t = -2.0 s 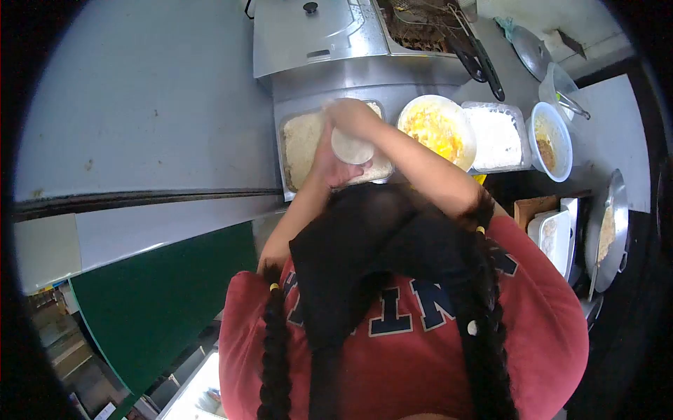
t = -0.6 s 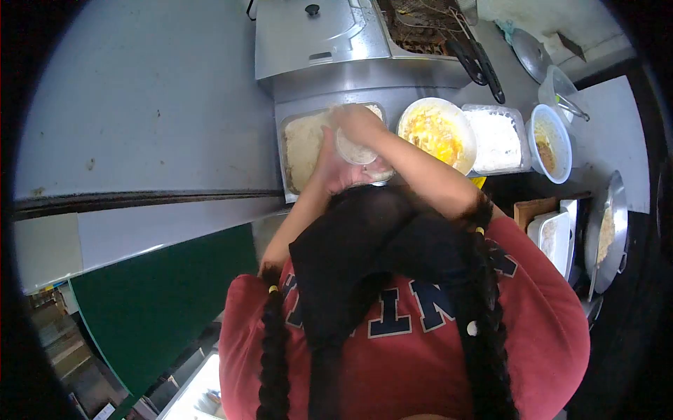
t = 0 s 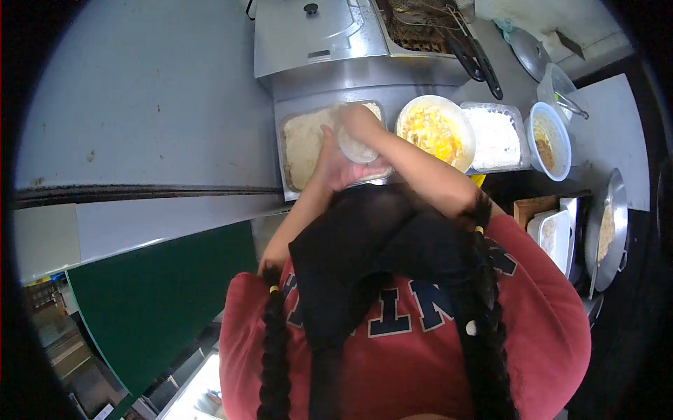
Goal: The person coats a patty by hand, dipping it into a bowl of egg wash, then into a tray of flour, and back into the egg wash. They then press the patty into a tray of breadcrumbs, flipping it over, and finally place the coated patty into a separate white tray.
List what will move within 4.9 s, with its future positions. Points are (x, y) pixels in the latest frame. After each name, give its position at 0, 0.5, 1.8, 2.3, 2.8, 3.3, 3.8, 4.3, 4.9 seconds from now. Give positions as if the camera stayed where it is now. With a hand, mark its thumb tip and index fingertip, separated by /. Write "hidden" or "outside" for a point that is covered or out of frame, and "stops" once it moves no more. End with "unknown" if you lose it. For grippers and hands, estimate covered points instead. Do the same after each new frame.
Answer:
round breaded patty: (359, 147) hidden (350, 147) (334, 148) (335, 145) (340, 137) (360, 130) (340, 141) (344, 138)
small white plastic bowl: (359, 145) hidden (350, 146) (336, 148) (336, 145) (326, 125) (347, 134) (304, 117) (299, 152)
left hand: (323, 119)/(374, 124) (324, 115)/(357, 102) (329, 125)/(357, 115) (320, 125)/(346, 112) (316, 125)/(344, 113) (327, 120)/(327, 105) (365, 143)/(347, 107) (322, 121)/(297, 97) (287, 140)/(298, 133)
right hand: (342, 112)/(342, 113) (319, 121)/(308, 98) (319, 98)/(311, 87) (323, 122)/(314, 101) (323, 103)/(321, 84) (356, 124)/(343, 124) (370, 120)/(340, 118) stops

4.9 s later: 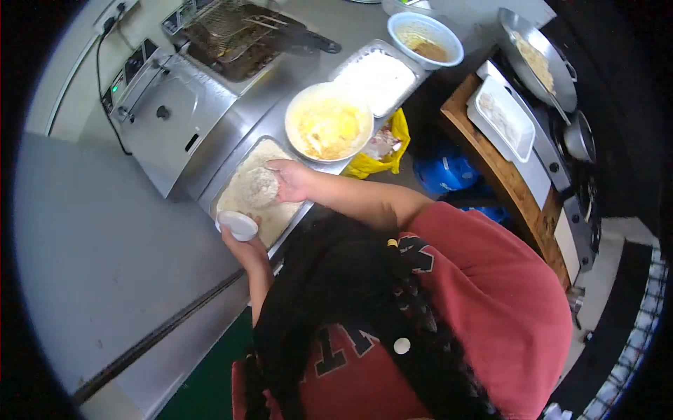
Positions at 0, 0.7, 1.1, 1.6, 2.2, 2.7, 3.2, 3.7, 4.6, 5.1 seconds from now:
round breaded patty: (258, 187) (478, 113) (535, 103) (503, 106) (495, 106) stops
small white plastic bowl: (238, 225) (427, 136) (486, 108) (477, 107) stops
left hand: (221, 224)/(226, 211) (415, 108)/(432, 103) (477, 91)/(488, 97) (468, 91)/(477, 98) stops
right hand: (265, 160)/(248, 172) (469, 98)/(439, 94) (529, 100)/(516, 93) (496, 100)/(487, 97) (487, 100)/(483, 101) (499, 114)/(494, 105) (493, 117)/(491, 111) (495, 122)/(494, 108) (492, 121)/(492, 106) (494, 109)/(491, 103)

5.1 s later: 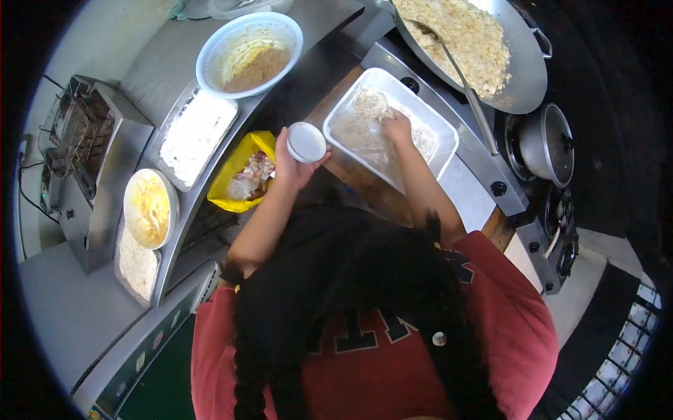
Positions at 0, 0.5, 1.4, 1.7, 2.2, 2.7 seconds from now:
right hand: (383, 117)/(384, 106) (388, 128)/(397, 110) (359, 138)/(363, 111) (357, 138)/(364, 109) (388, 114)/(393, 102) (391, 118)/(392, 104)

